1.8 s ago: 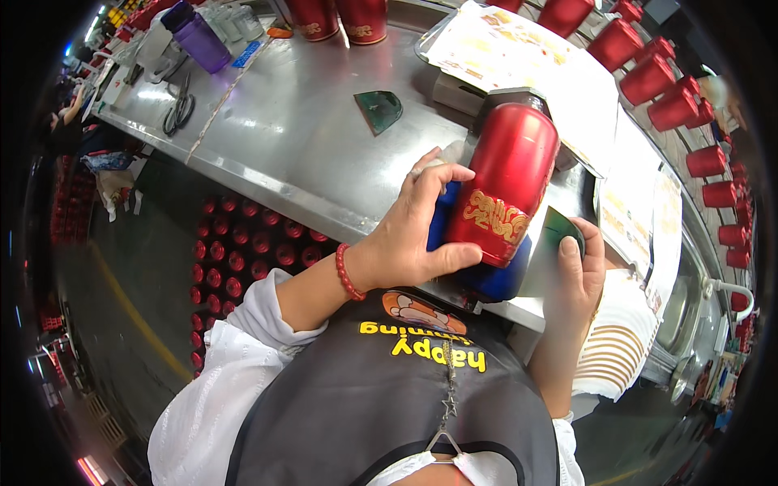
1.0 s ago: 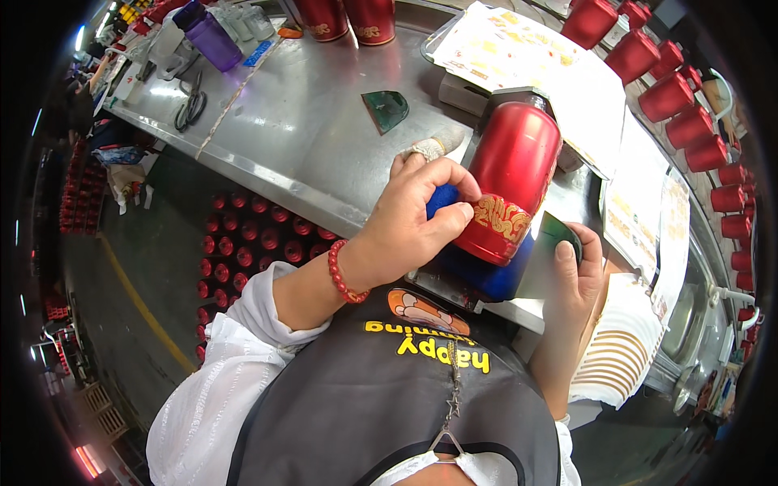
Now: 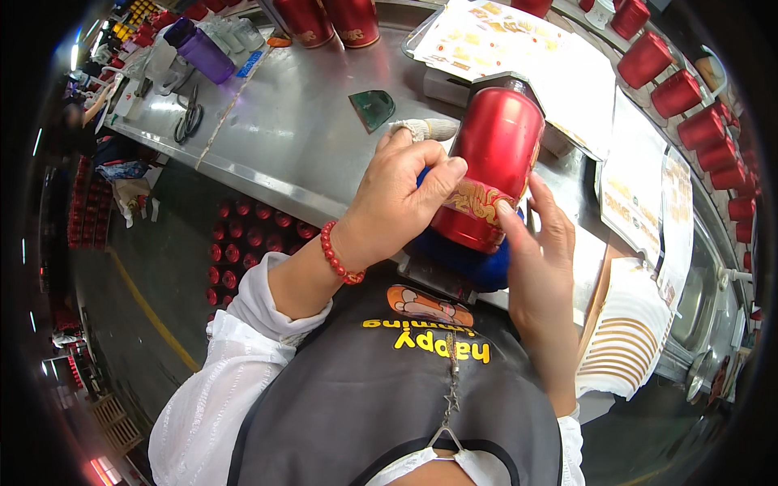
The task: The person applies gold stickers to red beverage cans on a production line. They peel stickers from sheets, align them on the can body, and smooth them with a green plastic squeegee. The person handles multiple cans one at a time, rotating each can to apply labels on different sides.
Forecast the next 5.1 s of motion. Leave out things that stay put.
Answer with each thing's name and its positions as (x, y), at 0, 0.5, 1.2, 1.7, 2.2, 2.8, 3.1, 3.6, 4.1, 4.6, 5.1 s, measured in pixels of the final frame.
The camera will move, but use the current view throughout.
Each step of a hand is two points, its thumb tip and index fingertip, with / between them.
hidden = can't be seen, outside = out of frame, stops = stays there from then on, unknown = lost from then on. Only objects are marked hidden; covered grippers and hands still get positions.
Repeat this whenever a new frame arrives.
red can with gold print: (492, 164) (493, 159) (492, 161) (499, 163) (492, 168) (486, 166) (482, 159) (480, 156) (505, 181) stops
green plastic squeegee: (547, 214) (542, 226) (535, 241) (500, 219) hidden hidden hidden hidden hidden hidden hidden
thin gold sticker strip: hidden hidden hidden hidden hidden (608, 369) (608, 369) (608, 369) (585, 381) (584, 379) (587, 372)
gold dragon sticker: (479, 200) (485, 201) (494, 210) (476, 203) (478, 195) (476, 185) (470, 171) (468, 170) (497, 197) stops
left hand: (463, 172)/(445, 180) (460, 184)/(445, 183) (469, 249)/(487, 199) (465, 240)/(457, 162) (461, 235)/(448, 164) (453, 227)/(433, 157) (445, 214)/(429, 153) (444, 215)/(423, 149) (519, 347)/(550, 331) (543, 376)/(580, 377) (551, 377)/(585, 375)
right hand: (507, 248)/(503, 204) (489, 253)/(473, 203) (549, 224)/(552, 210) (508, 197)/(518, 171) (541, 257)/(528, 201) (621, 375)/(623, 355) (600, 392)/(604, 376) (602, 382)/(607, 368) (598, 385)/(602, 375) (602, 384)/(612, 369) (594, 376)/(601, 373)

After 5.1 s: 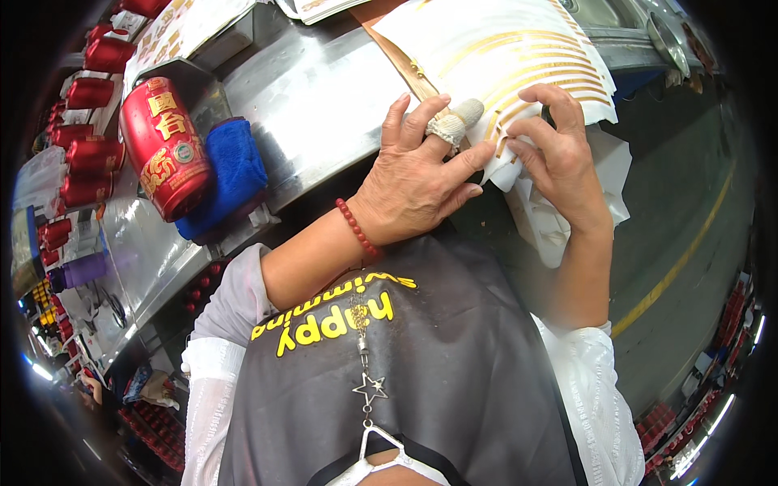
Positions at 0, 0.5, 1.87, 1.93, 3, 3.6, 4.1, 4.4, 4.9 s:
red can with gold print: (164, 147) (164, 147) (164, 147) (164, 147) (157, 148) (128, 173) (134, 162) (143, 154) (151, 147)
green plastic squeegee: hidden hidden (557, 128) (557, 127) (494, 72) (180, 156) hidden hidden hidden
thin gold sticker strip: (503, 145) (562, 101) (517, 145) (517, 151) (437, 74) (198, 216) (185, 195) (196, 185) (196, 185)
gold dragon sticker: (157, 170) (157, 170) (157, 170) (157, 170) (164, 175) (133, 197) (134, 187) (143, 177) (152, 171)
left hand: (469, 192)/(497, 151) (460, 169)/(476, 123) (476, 138)/(506, 122) (480, 143)/(516, 129) (224, 198)/(153, 181) (190, 232)/(180, 213) (166, 208)/(164, 214) (172, 202)/(172, 210) (197, 204)/(146, 179)
right hand: (518, 140)/(518, 128) (572, 111)/(575, 106) (535, 160)/(542, 158) (534, 160)/(541, 158) (459, 88)/(465, 85) (206, 213)/(189, 209) (189, 190)/(201, 175) (200, 170)/(220, 157) (199, 166)/(216, 157)

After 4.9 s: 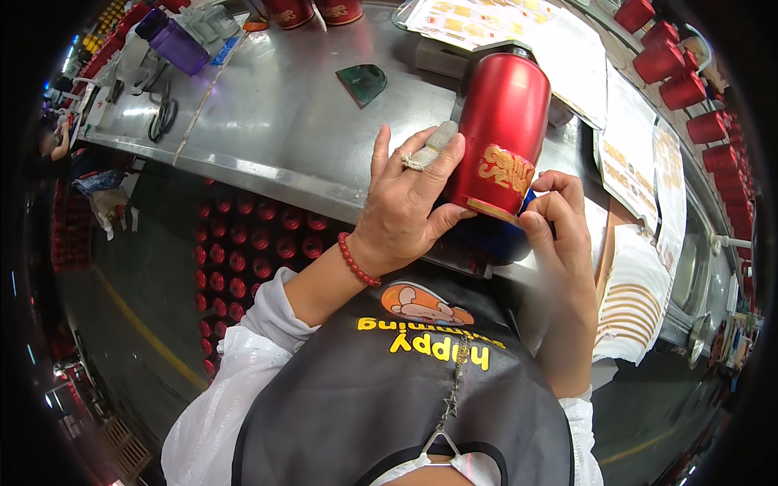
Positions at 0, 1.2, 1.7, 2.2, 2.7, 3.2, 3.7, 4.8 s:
thin gold sticker strip: (492, 210) (501, 214) (498, 213) (503, 214) (502, 213) (508, 217) stops
gold dragon sticker: (506, 169) (501, 170) (500, 168) (500, 169) (501, 168) (504, 171) (500, 170) (486, 163)
left hand: (473, 217)/(460, 135) (488, 196)/(453, 130) (483, 197)/(452, 129) (489, 201)/(450, 130) (464, 230)/(488, 225) (461, 227)/(491, 231) (455, 225)/(474, 238) (462, 220)/(475, 234)
right hand: (520, 214)/(530, 223) (521, 215)/(531, 223) (520, 212)/(532, 224) (520, 211)/(529, 222) (502, 215)/(525, 219) (502, 231)/(522, 220) (518, 231)/(530, 231) (521, 224)/(534, 229)

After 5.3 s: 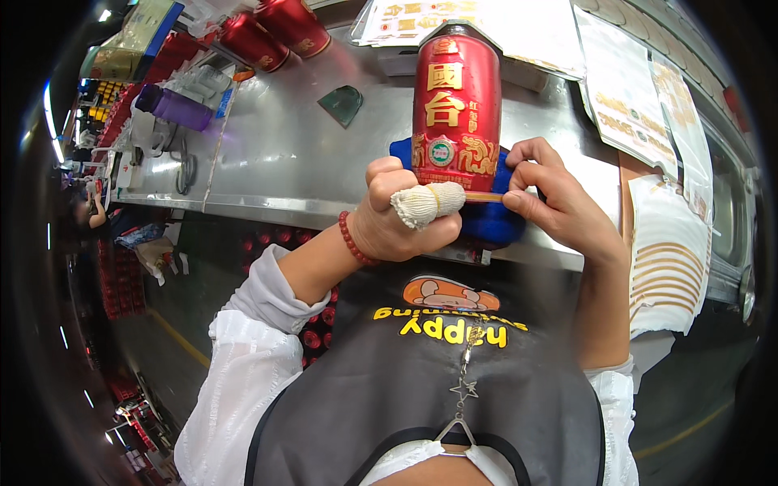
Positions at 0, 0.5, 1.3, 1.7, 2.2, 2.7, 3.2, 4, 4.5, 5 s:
thin gold sticker strip: (483, 197) (493, 199) (494, 202) (482, 199) (493, 201) (510, 202) (500, 200) (505, 202) (504, 201) (486, 198)
gold dragon sticker: (440, 153) (460, 155) (462, 155) (467, 154) (470, 155) (459, 155) (471, 158) (463, 155) (464, 153) (445, 152)
left hand: (439, 215)/(449, 223) (440, 220)/(455, 226) (438, 216)/(449, 220) (450, 205)/(440, 157) (459, 195)/(455, 139) (455, 225)/(473, 228) (469, 189)/(467, 135) (448, 218)/(466, 226) (450, 216)/(467, 225) (440, 217)/(455, 225)
right hand: (505, 201)/(523, 202) (510, 206)/(530, 206) (532, 215)/(547, 217) (535, 213)/(551, 214) (542, 213)/(555, 215) (536, 205)/(551, 212) (533, 206)/(544, 210) (530, 207)/(543, 210) (520, 205)/(533, 205) (504, 203)/(519, 203)

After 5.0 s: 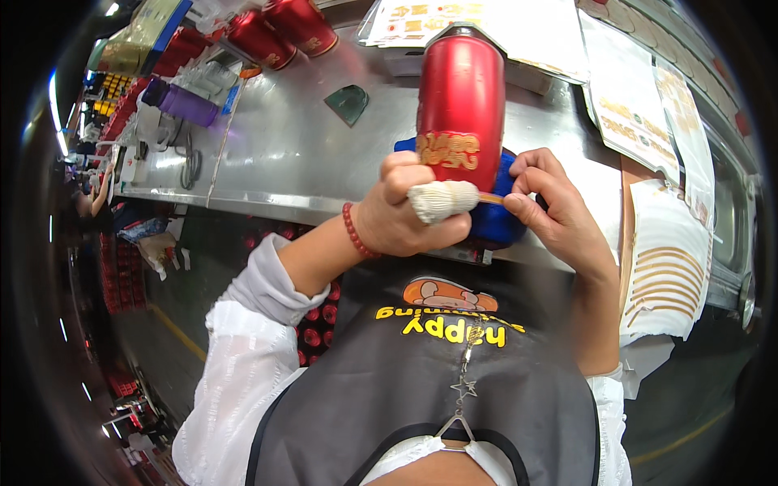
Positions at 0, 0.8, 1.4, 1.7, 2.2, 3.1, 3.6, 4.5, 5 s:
red can with gold print: (461, 115) (464, 113) (462, 120) (463, 119) (462, 119) (460, 105) (463, 112) (446, 116) (513, 112)
thin gold sticker strip: (489, 197) (480, 198) (472, 198) (461, 195) (475, 198) (465, 185) (479, 199) (444, 199) (457, 197)
gold dragon sticker: (449, 151) (439, 142) (492, 155) (493, 155) (484, 153) (480, 145) (481, 154) (442, 159) (462, 156)
left hand: (443, 215)/(457, 223) (471, 219)/(497, 214) (463, 202)/(442, 124) (471, 213)/(452, 128) (461, 188)/(435, 117) (465, 193)/(451, 184) (464, 194)/(452, 186) (420, 190)/(415, 180) (463, 337)/(502, 203)
right hand: (506, 202)/(521, 203) (504, 192)/(513, 189) (487, 211)/(508, 193) (488, 203)/(507, 188) (484, 204)/(502, 178) (476, 189)/(476, 170) (493, 175)/(493, 171) (712, 238)/(707, 230) (733, 226)/(732, 226)

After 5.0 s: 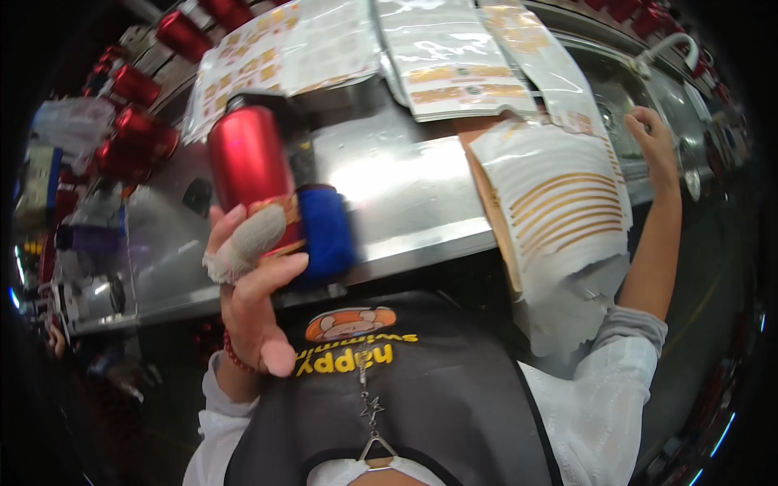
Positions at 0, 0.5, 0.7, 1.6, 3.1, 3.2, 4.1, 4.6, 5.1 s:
thin gold sticker strip: (284, 253) (289, 248) (300, 244) (298, 243) (272, 253) (272, 253) (277, 251) (303, 243) (283, 248)
gold dragon sticker: (272, 216) (282, 207) (289, 204) (293, 203) (294, 203) (294, 203) (291, 204) (294, 202) (282, 207)
left hand: (286, 382)/(291, 253) (279, 250)/(235, 198) (282, 242)/(231, 193) (277, 240)/(231, 186) (292, 276)/(299, 264) (294, 273)/(304, 261) (287, 241)/(231, 194) (279, 278)/(284, 262) (265, 250)/(231, 213)
right hand: (629, 118)/(629, 118) (351, 241)/(332, 191) (334, 245)/(307, 198) (332, 243)/(308, 196) stops

